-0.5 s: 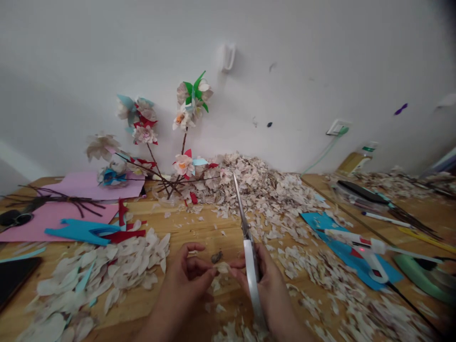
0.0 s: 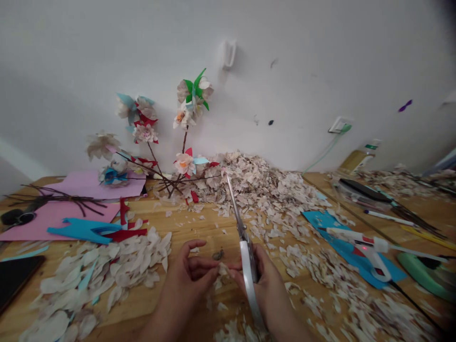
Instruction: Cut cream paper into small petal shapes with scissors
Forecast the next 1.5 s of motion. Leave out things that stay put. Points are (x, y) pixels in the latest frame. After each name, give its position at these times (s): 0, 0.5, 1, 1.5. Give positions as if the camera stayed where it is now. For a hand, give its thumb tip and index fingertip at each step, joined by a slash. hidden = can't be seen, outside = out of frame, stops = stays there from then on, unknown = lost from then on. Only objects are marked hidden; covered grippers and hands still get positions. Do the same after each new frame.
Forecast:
left hand: (223, 267)/(204, 245) (212, 256)/(194, 241) (214, 257)/(200, 245) (224, 265)/(203, 250)

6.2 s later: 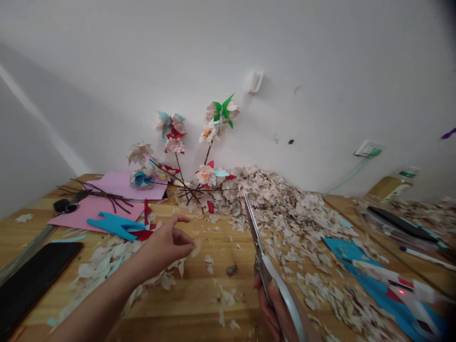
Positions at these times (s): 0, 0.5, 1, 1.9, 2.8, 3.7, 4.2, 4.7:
large silver scissors: (264, 261) (262, 257) (287, 251) (312, 241) (308, 242) (293, 244) (270, 250) (268, 251)
wider cream paper piece: hidden hidden hidden hidden (264, 244) (253, 252) (248, 271) (246, 273)
left hand: (194, 245)/(190, 223) (172, 236)/(179, 220) (217, 277)/(219, 255) (267, 231)/(264, 220) (247, 283)/(263, 258) (245, 250)/(242, 236) (248, 273)/(238, 251) (245, 273)/(236, 254)
right hand: (257, 275)/(250, 270) (258, 266)/(253, 279) (289, 251)/(274, 269) (292, 241)/(296, 268) (290, 243)/(291, 255) (272, 251)/(279, 253) (252, 271)/(264, 261) (253, 273)/(262, 259)

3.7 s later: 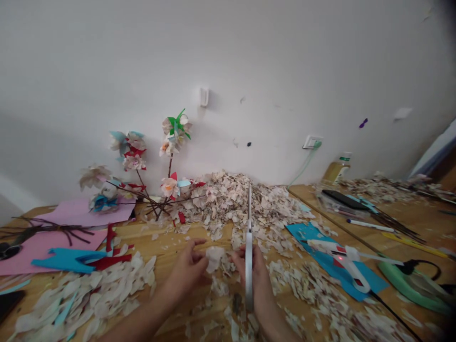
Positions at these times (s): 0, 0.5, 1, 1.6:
large silver scissors: (249, 239) (229, 251) stops
wider cream paper piece: (216, 256) (208, 276) (208, 278) (208, 288)
left hand: (208, 255)/(207, 242) (206, 278)/(199, 259) (204, 279)/(198, 261) (203, 277)/(193, 257)
right hand: (231, 251)/(240, 251) (211, 275)/(225, 262) stops

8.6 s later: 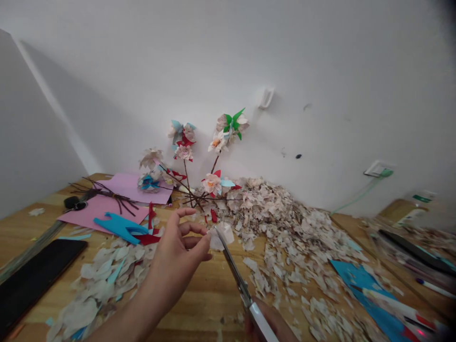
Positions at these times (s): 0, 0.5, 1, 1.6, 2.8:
large silver scissors: hidden hidden (260, 274) (286, 268) (284, 269)
wider cream paper piece: (220, 236) (220, 234) (233, 271) (255, 292) (258, 307)
left hand: (215, 230)/(196, 213) (214, 231)/(195, 215) (229, 258)/(219, 237) (238, 292)/(241, 269) (253, 312)/(264, 310)

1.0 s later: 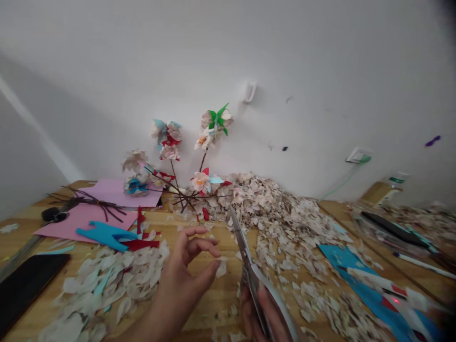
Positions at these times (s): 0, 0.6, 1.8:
large silver scissors: (249, 267) (274, 259) (272, 260)
wider cream paper piece: (221, 268) (244, 286) (247, 301)
left hand: (217, 256)/(206, 236) (228, 288)/(230, 265) (242, 306)/(253, 303)
right hand: (254, 280)/(238, 300) (253, 299)/(253, 278) (255, 299)/(254, 277)

